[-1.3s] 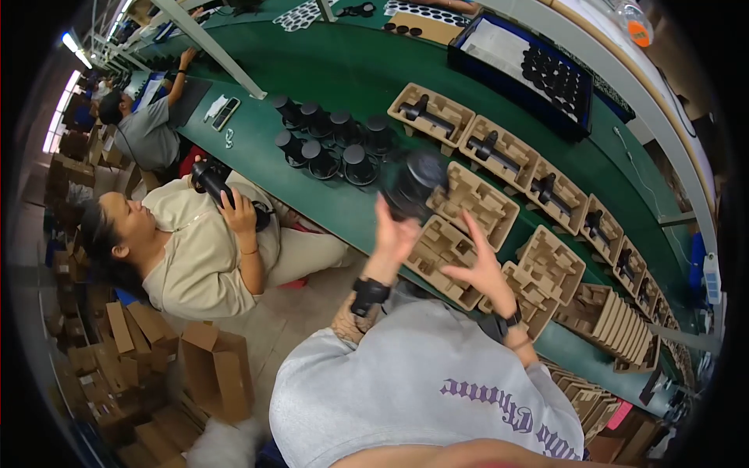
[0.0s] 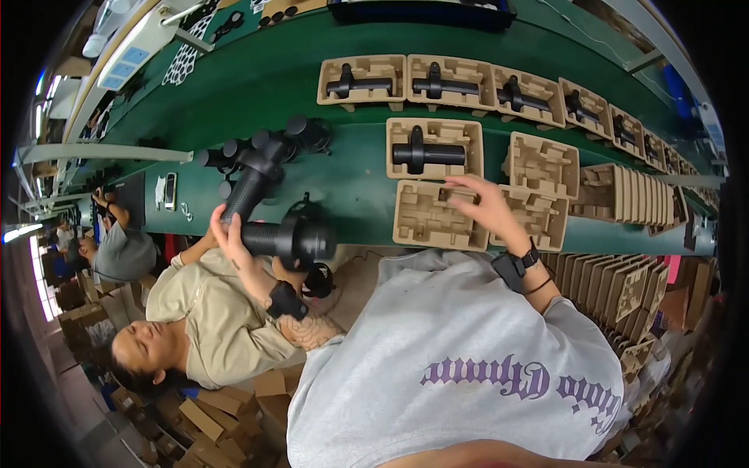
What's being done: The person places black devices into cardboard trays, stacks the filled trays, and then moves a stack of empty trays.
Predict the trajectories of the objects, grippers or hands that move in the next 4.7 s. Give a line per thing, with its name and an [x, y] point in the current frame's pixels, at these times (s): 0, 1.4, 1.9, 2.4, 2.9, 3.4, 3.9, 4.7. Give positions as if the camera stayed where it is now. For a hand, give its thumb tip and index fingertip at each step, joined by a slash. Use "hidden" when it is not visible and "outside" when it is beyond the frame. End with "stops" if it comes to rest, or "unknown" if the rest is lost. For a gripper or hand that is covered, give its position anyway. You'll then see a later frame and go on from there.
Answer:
black cylindrical device: [255, 181] [417, 216] stops
black cylindrical device: [287, 238] [321, 276] [311, 254] [357, 242] [450, 240] [400, 258] [393, 268] [415, 246]
black cylindrical device: hidden [326, 200] [318, 207] [412, 149] [538, 146] [598, 109] [580, 96] [506, 148]
left hand: [238, 211]/[231, 200] [306, 221]/[295, 202] [309, 208]/[296, 192] [351, 168]/[371, 162] [490, 194]/[505, 213] [423, 201]/[433, 205] [399, 217]/[408, 220] [432, 185]/[438, 189]
right hand: [452, 204]/[448, 180] [568, 283]/[565, 238] unknown

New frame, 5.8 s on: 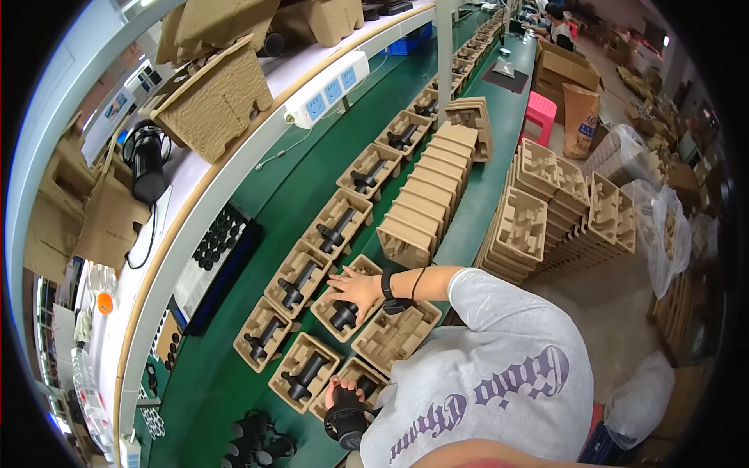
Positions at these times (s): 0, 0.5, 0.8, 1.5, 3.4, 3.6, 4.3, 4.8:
black cylindrical device: [348, 418] [350, 418] [350, 421] [331, 379] [388, 340] [392, 340] stops
left hand: [327, 379]/[334, 379] [333, 380]/[338, 381] [333, 381]/[338, 383] [387, 385]/[389, 382] [385, 368]/[384, 345] [387, 364]/[386, 343] [326, 336]/[327, 348] [332, 328]/[329, 338]
right hand: [362, 324]/[326, 295] [357, 328]/[328, 299] [334, 302]/[332, 288] [372, 392]/[344, 374] [415, 329]/[394, 324] [417, 332]/[398, 323] [375, 280]/[370, 254] [377, 272]/[357, 253]

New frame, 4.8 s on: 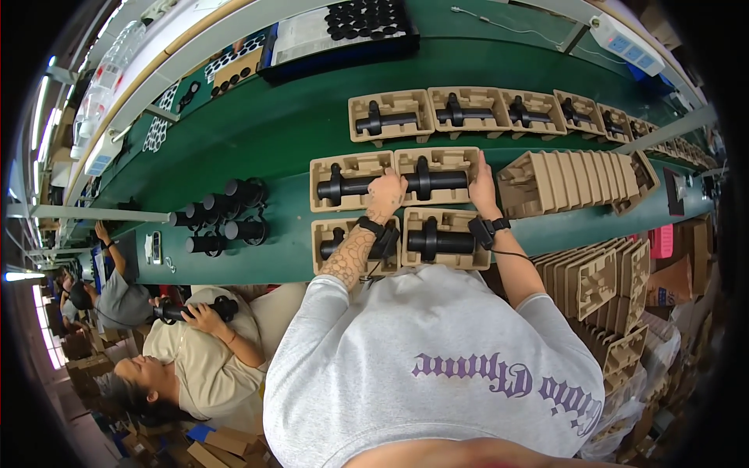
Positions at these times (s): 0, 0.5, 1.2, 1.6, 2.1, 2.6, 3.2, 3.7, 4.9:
black cylindrical device: [345, 186] [250, 138] [256, 145] [250, 154] [264, 144] [264, 144] [177, 176] [151, 187] hidden
black cylindrical device: [339, 245] [339, 245] [339, 245] [339, 245] [339, 245] [339, 245] [339, 245] [339, 245] [357, 151]
black cylindrical device: [439, 241] [439, 241] [439, 241] [439, 241] [439, 241] [439, 241] [439, 241] hidden [448, 148]
black cylindrical device: [433, 179] [326, 97] [326, 132] [320, 134] [329, 127] [329, 127] [222, 158] [176, 173] hidden
molded cardboard tray: [351, 181] [256, 134] [262, 143] [252, 151] [265, 142] [265, 142] [179, 176] [151, 185] [170, 182]
molded cardboard tray: [355, 246] [355, 246] [355, 246] [355, 246] [355, 246] [355, 246] [355, 246] [355, 246] [364, 144]
molded cardboard tray: [438, 175] [333, 90] [329, 127] [323, 128] [332, 124] [332, 124] [224, 156] [180, 171] [196, 176]
molded cardboard tray: [446, 239] [446, 239] [446, 239] [446, 239] [446, 239] [446, 239] [446, 239] hidden [455, 144]
cardboard tray with black device: [391, 116] [391, 116] [391, 116] [391, 116] [391, 116] [391, 116] [249, 144] [204, 156] [229, 162]
cardboard tray with black device: [469, 109] [469, 109] [469, 109] [469, 109] [485, 107] [487, 110] [348, 118] [274, 131] [275, 147]
left hand: [402, 176]/[389, 181] [287, 114]/[278, 116] [296, 138]/[285, 131] [304, 141]/[291, 138] [385, 250]/[385, 250] [373, 272]/[374, 265] [339, 286]/[340, 277] [322, 291]/[325, 285] [404, 149]/[390, 150]
right hand: [476, 176]/[481, 147] [514, 191]/[506, 182] [528, 248]/[523, 238] [503, 238]/[500, 231] [464, 121]/[471, 122] [452, 122]/[463, 122] [330, 133]/[341, 125] [252, 155]/[263, 145] [498, 247]/[493, 235]

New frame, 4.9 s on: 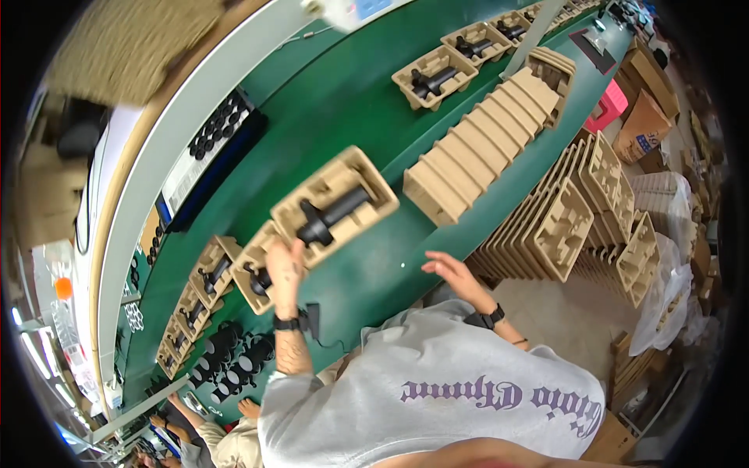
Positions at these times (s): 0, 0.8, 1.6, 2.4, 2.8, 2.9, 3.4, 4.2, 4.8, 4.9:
black cylindrical device: [262, 278] [314, 173] [331, 203] stops
black cylindrical device: [331, 215] [380, 117] [398, 119] stops
molded cardboard tray: [262, 269] [313, 168] [334, 196] stops
molded cardboard tray: [335, 206] [383, 110] [402, 114] stops
molded cardboard tray: hidden hidden [405, 224] [275, 311] stops
molded cardboard tray: hidden hidden hidden [432, 189] [387, 203] [354, 238] [324, 247] stops
molded cardboard tray: hidden hidden hidden hidden [444, 162] [444, 162] [445, 168] [331, 366] [321, 348] [321, 348]
left hand: [300, 240]/[291, 247] [361, 134]/[346, 137] [416, 197]/[421, 198] [419, 202]/[421, 208] [393, 196]/[395, 210] [383, 206]/[377, 214] [468, 168]/[460, 179] [358, 345]/[346, 342] [469, 170]/[462, 172] [475, 150]/[472, 155]
right hand: [438, 267]/[429, 255] [472, 255]/[465, 242] [443, 126]/[449, 112] [440, 126]/[449, 115] [442, 118]/[449, 109] [443, 120]/[450, 111] [464, 113]/[477, 94] [462, 112]/[479, 91] [476, 114]/[482, 95] [476, 111]/[480, 94]

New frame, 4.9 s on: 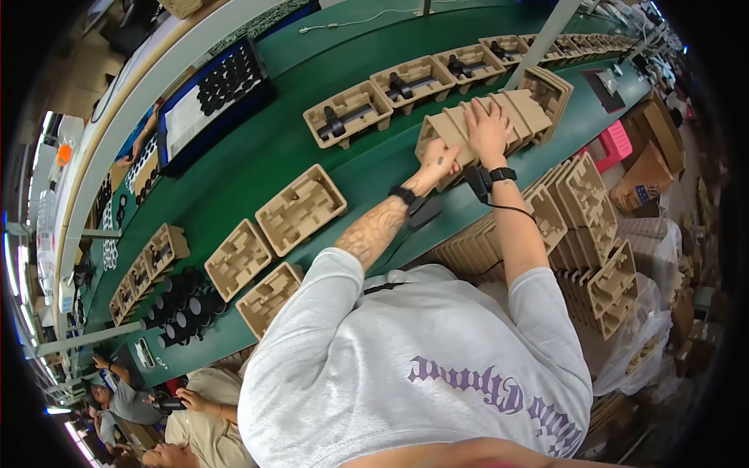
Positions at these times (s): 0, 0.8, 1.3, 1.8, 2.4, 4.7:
molded cardboard tray: [438, 147] [415, 176] [385, 222] [337, 243] [350, 229] [347, 252]
molded cardboard tray: [455, 138] [451, 163] [417, 210] [388, 222] [403, 215] [360, 174]
left hand: [462, 145]/[459, 152] [434, 182]/[435, 184] [386, 236]/[389, 234] [370, 252]/[379, 240] [368, 240]/[365, 214] [343, 236]/[341, 232]
right hand: [470, 112]/[478, 99] [465, 112]/[480, 92] [440, 243]/[401, 184] [426, 238]/[386, 188] [432, 253]/[388, 187] [380, 165]/[364, 144]

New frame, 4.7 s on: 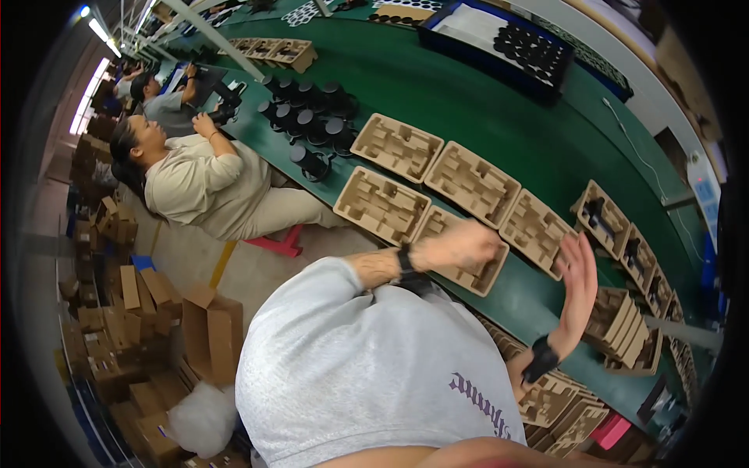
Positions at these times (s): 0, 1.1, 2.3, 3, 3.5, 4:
molded cardboard tray: [460, 249] [476, 267] stops
black cylindrical device: [309, 161] [389, 141] [401, 155] stops
black cylindrical device: [341, 135] [341, 135] [368, 206] [375, 199] stops
black cylindrical device: hidden [284, 118] [283, 119] [332, 149] [443, 240] [459, 248]
black cylindrical device: hidden [309, 126] [280, 158] [274, 198] [317, 219] [410, 214]
left hand: [476, 240]/[476, 235] [366, 152]/[370, 136] [286, 124]/[283, 97] [316, 157]/[332, 168] [373, 201]/[387, 221] [399, 223]/[415, 215]
right hand: [574, 259]/[576, 230] [407, 168]/[409, 140] [378, 228]/[385, 203] [335, 196]/[356, 168] [448, 263]/[457, 236] [400, 239]/[422, 196]

